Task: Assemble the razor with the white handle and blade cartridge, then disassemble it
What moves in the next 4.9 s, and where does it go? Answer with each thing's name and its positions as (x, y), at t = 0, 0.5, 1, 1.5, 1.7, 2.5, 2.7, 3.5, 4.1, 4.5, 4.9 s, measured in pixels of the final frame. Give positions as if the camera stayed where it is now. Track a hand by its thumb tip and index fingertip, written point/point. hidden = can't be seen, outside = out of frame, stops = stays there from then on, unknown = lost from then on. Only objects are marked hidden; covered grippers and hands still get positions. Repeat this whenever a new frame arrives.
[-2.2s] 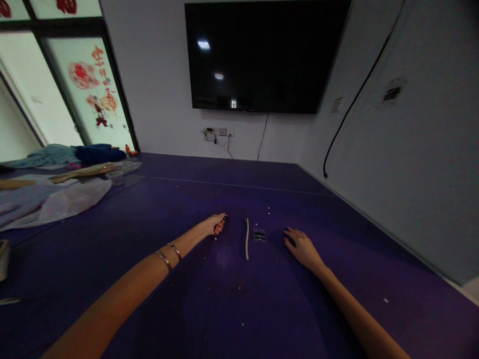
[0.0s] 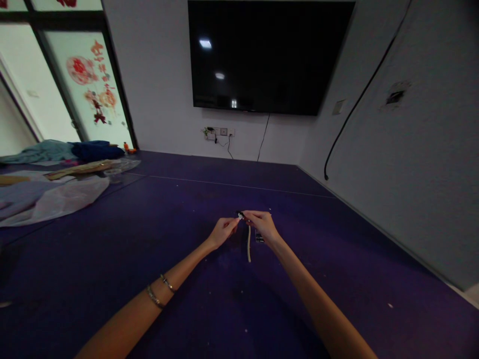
black and silver razor handle: (236, 222) (236, 222) (234, 219) (217, 202) (219, 205) (229, 214) (230, 214) (239, 221) (241, 222) stops
white-handled toothbrush: (249, 242) (249, 242) (249, 242) (249, 242) (249, 242) (249, 242) (254, 234) (281, 205) (286, 214) (295, 217) (289, 218)
dark razor blade cartridge: (241, 213) (239, 213) (242, 211) (230, 219) (229, 219) hidden hidden hidden hidden hidden hidden
left hand: (239, 218)/(235, 232) (238, 219)/(234, 232) (236, 216)/(232, 229) (219, 191)/(222, 206) (222, 193)/(225, 208) (233, 206)/(234, 218) (232, 209)/(236, 218) (245, 223)/(240, 220) (245, 226)/(240, 224) stops
right hand: (245, 213)/(241, 213) (243, 213)/(239, 213) (247, 211)/(243, 211) (231, 221)/(229, 216) (229, 220)/(228, 216) (245, 242)/(245, 233) (248, 241)/(246, 229) (286, 213)/(279, 208) (282, 218)/(277, 216) (277, 223)/(271, 220) (277, 223)/(271, 219)

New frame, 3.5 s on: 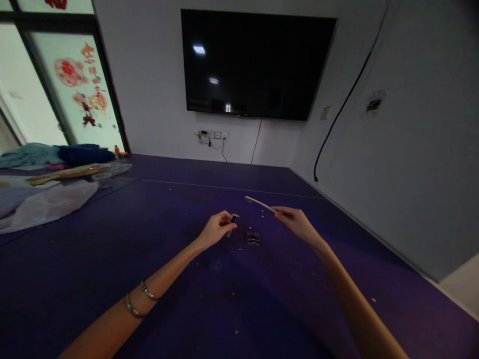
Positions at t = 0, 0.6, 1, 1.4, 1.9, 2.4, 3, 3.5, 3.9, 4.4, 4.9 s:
black and silver razor handle: (231, 223) (233, 224) (233, 227) (235, 227) (237, 227) (237, 227) (237, 228) (237, 227) (237, 228) (240, 234) (241, 235)
white-handled toothbrush: (264, 205) (261, 214) (258, 217) (257, 217) (258, 216) (258, 214) (257, 215) (259, 214) (260, 216) (257, 222) (264, 223)
left hand: (237, 226)/(232, 223) (237, 228)/(232, 226) (238, 231)/(234, 229) (239, 231)/(234, 229) (241, 232)/(235, 230) (241, 232)/(235, 229) (242, 233)/(236, 230) (242, 231)/(237, 229) (241, 233)/(236, 231) (245, 237)/(239, 235) (246, 238)/(240, 236)
right hand: (277, 215)/(270, 210) (272, 220)/(268, 217) (267, 224)/(261, 221) (267, 224)/(262, 221) (268, 225)/(263, 221) (268, 223)/(264, 220) (267, 224)/(263, 220) (270, 224)/(266, 219) (270, 225)/(266, 220) (270, 229)/(265, 225) (274, 230)/(270, 226)

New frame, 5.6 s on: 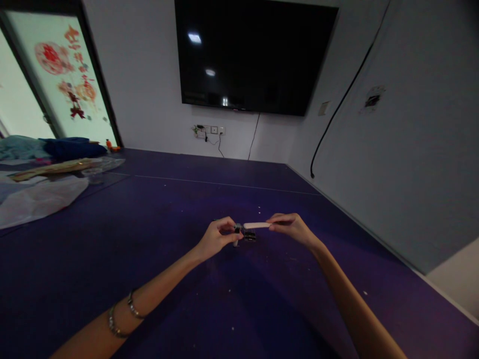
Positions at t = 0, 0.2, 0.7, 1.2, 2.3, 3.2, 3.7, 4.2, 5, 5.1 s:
black and silver razor handle: (237, 233) (237, 233) (238, 235) (237, 234) (237, 235) (231, 229) stops
white-handled toothbrush: (263, 224) (261, 224) (261, 227) (263, 225) (259, 223) (273, 192) (255, 236) (246, 249) (245, 251) (246, 246)
left hand: (243, 237)/(238, 235) (244, 237)/(239, 236) (244, 239)/(239, 237) (243, 237)/(238, 235) (243, 240)/(237, 237) (239, 230)/(232, 230) (231, 223)/(235, 228) (232, 226)/(233, 227) stops
right hand: (269, 229)/(265, 224) (269, 229)/(265, 224) (269, 230)/(265, 225) (271, 228)/(267, 224) (268, 227)/(264, 223) (278, 204)/(273, 195) (254, 241)/(252, 246) (250, 264)/(244, 268) stops

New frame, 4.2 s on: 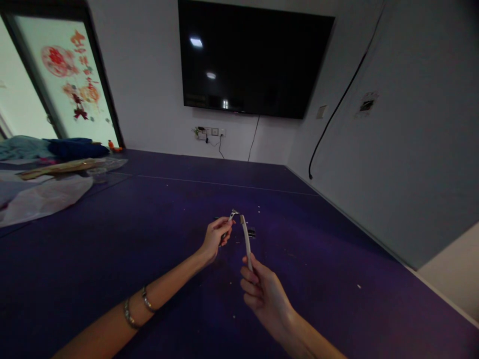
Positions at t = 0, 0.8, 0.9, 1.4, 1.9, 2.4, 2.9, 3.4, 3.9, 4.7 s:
black and silver razor handle: (228, 224) (229, 224) (229, 225) (231, 225) (230, 226) (230, 226) (233, 227) (234, 234) (237, 238) (239, 238)
white-handled toothbrush: (247, 242) (246, 244) (247, 240) (246, 239) (241, 245) (249, 228) (268, 206) (262, 226) (265, 227) (266, 226)
left hand: (233, 222)/(235, 224) (235, 222)/(235, 227) (235, 222)/(236, 227) (236, 223)/(237, 228) (236, 224)/(236, 228) (236, 223)/(238, 228) (238, 225)/(237, 228) (240, 227)/(242, 229) (242, 229)/(246, 234) (244, 228)/(248, 237)
right hand: (251, 255)/(246, 260) (249, 255)/(245, 261) (249, 253)/(245, 259) (247, 250)/(243, 257) (243, 255)/(239, 264) (248, 242)/(242, 250) (276, 216)/(276, 228) (272, 230)/(276, 241) stops

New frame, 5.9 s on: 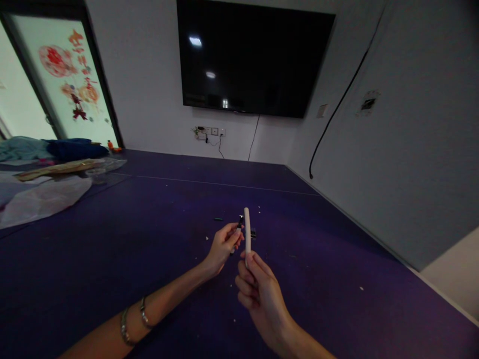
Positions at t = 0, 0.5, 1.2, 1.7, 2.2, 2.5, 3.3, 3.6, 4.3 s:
black and silver razor handle: (237, 232) (237, 233) (239, 234) (236, 231) (235, 229) (234, 234) (235, 240) (234, 244) (233, 246)
white-handled toothbrush: (248, 238) (247, 238) (249, 238) (246, 247) (245, 251) (270, 214) (258, 216) (251, 226) (252, 227)
left hand: (243, 231)/(244, 228) (244, 230)/(245, 226) (244, 232)/(246, 229) (242, 228)/(242, 225) (241, 227)/(241, 223) (241, 227)/(240, 227) (241, 233)/(244, 234) (240, 236)/(240, 240) (241, 235)/(239, 242)
right hand: (247, 258)/(245, 265) (248, 253)/(245, 259) (250, 257)/(246, 263) (248, 262)/(243, 266) (247, 263)/(242, 267) (270, 227)/(263, 227) (264, 218)/(263, 224) (258, 225)/(256, 230) (257, 226)/(257, 233)

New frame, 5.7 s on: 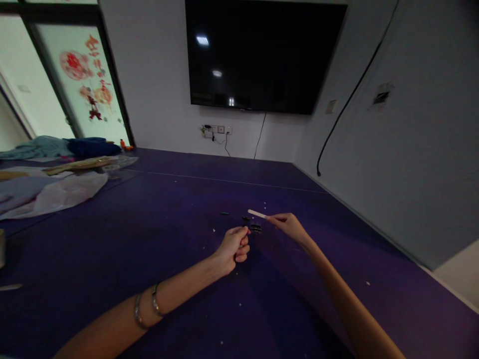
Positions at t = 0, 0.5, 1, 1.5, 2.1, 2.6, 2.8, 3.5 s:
black and silver razor handle: (242, 231) (237, 213) (236, 218) (237, 221) (239, 225) stops
white-handled toothbrush: (263, 215) (268, 220) (247, 242) stops
dark razor blade cartridge: (256, 225) (256, 225) (256, 225) (256, 225) (255, 224) (255, 225) (255, 222) (255, 214)
left hand: (249, 226)/(248, 232) (242, 210)/(243, 214) (244, 213)/(244, 218) (244, 216)/(245, 220) (245, 220)/(248, 222) (244, 220)/(247, 223) stops
right hand: (268, 217)/(266, 221) (265, 217)/(261, 223) (248, 235)/(250, 240) (246, 235)/(250, 238) (258, 226)/(255, 225) (258, 226)/(255, 227) (259, 224)/(255, 224) (262, 217)/(254, 214)

